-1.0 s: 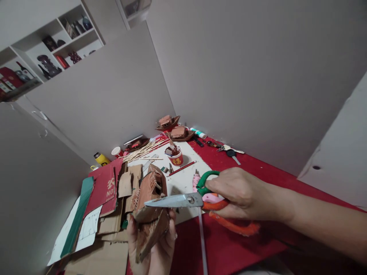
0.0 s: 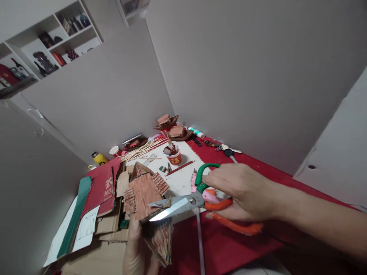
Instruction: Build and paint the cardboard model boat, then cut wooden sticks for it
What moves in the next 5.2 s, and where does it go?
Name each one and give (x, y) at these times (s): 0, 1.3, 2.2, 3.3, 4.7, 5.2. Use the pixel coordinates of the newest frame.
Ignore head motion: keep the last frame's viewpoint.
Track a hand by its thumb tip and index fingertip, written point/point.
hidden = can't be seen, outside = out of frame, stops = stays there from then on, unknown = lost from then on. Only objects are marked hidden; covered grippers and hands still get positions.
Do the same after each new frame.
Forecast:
brown cardboard model boat: (149, 206) (154, 205) (156, 205) (157, 207) (151, 207) (151, 211)
scissors with green and orange handles: (204, 199) (207, 200) (201, 202) (200, 203) (207, 210) (200, 203)
left hand: (129, 221)/(138, 203) (139, 216)/(143, 200) (145, 214)/(147, 200) (146, 213)/(146, 197) (137, 207)/(146, 193) (140, 208)/(145, 195)
right hand: (206, 199)/(213, 194) (211, 200)/(217, 194) (208, 204)/(213, 193) (209, 204)/(213, 192) (211, 214)/(211, 197) (206, 204)/(205, 185)

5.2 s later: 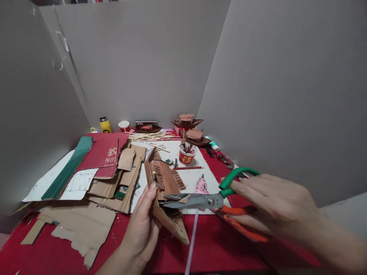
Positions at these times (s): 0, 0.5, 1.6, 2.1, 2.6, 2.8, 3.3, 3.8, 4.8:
brown cardboard model boat: (164, 191) (165, 194) (165, 195) (159, 187) (137, 179) (149, 180) (164, 184) (181, 186) (164, 172)
scissors with green and orange handles: (222, 202) (224, 201) hidden hidden (280, 215) (281, 217) (262, 203) (270, 205) (270, 205)
left hand: (155, 183)/(159, 174) (158, 183)/(165, 177) (161, 183)/(167, 182) (145, 182)/(153, 175) (125, 190)/(123, 170) (131, 183)/(139, 169) (148, 182)/(159, 169) (168, 185)/(177, 178) (163, 180)/(157, 173)
right hand: (228, 205)/(228, 189) (228, 206)/(235, 194) unknown

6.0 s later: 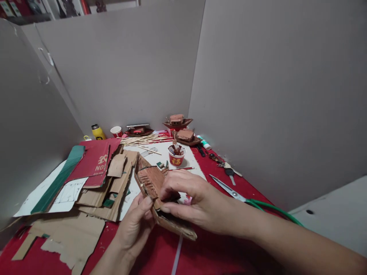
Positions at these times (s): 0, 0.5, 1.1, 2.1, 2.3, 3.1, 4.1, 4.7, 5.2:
left hand: (153, 196)/(158, 189) (151, 195)/(155, 194) (141, 195)/(149, 184) (145, 208)/(145, 182) (146, 206)/(146, 181) (142, 195)/(154, 188) (148, 201)/(152, 192) (143, 197)/(150, 188) (146, 199)/(150, 189)
right hand: (162, 207)/(165, 206) (157, 204)/(161, 204) (167, 191)/(172, 192) (169, 208)/(173, 207) (167, 207)/(170, 206) (175, 198)/(175, 204) (164, 205)/(165, 211) (163, 204)/(162, 211) (167, 204)/(167, 210)

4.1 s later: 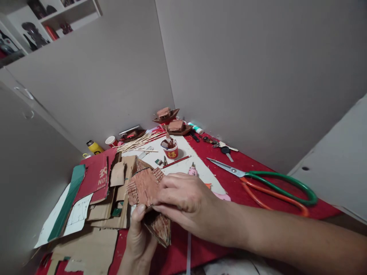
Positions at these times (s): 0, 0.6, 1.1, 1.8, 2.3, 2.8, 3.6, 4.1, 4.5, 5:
brown cardboard model boat: (148, 196) (147, 195) (147, 194) (145, 194) (138, 195) (136, 197) (130, 203) (143, 203) (147, 204) (146, 205)
scissors with green and orange handles: (251, 178) (251, 178) (251, 178) (251, 178) (251, 178) (251, 178) (248, 176) (233, 189) (211, 208) (209, 203)
left hand: (144, 204)/(147, 194) (140, 201)/(146, 191) (143, 203)/(147, 191) (147, 203)/(150, 200) (131, 199)/(146, 189) (122, 206)/(143, 184) (113, 215)/(139, 186) (128, 209)/(152, 195) (132, 209)/(152, 197) (132, 204)/(147, 194)
right hand: (156, 204)/(159, 210) (156, 204)/(157, 210) (161, 203)/(161, 209) (156, 203)/(155, 207) (181, 192)/(186, 196) (198, 188)/(200, 195) (262, 188)/(259, 183) unknown

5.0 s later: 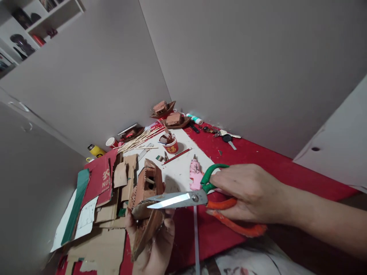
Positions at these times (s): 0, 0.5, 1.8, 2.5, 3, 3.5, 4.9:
brown cardboard model boat: (147, 205) (146, 203) (148, 202) (149, 201) (149, 200) (122, 206) (136, 187)
scissors with green and orange handles: (206, 199) (205, 198) (203, 195) (202, 193) (201, 193) (211, 205) hidden
left hand: (133, 205)/(146, 194) (130, 209)/(142, 196) (131, 204)/(152, 185) (131, 202)/(155, 187) (134, 205)/(150, 199) (112, 213)/(119, 197) (133, 191)/(138, 185)
right hand: (208, 205)/(219, 195) (208, 206)/(220, 194) (205, 200)/(214, 190) (205, 192)/(213, 189) (205, 197)/(216, 189) (215, 224)/(222, 208) unknown

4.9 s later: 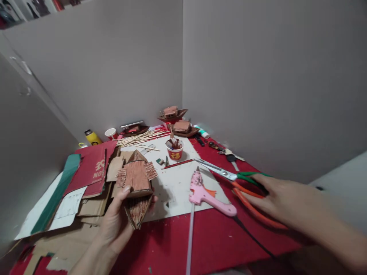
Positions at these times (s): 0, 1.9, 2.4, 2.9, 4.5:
brown cardboard model boat: (137, 185) (155, 188) (153, 188) (152, 187) (149, 201)
left hand: (134, 189)/(139, 183) (146, 188)/(154, 180) (147, 189)/(152, 179) (145, 189)/(147, 179) unknown

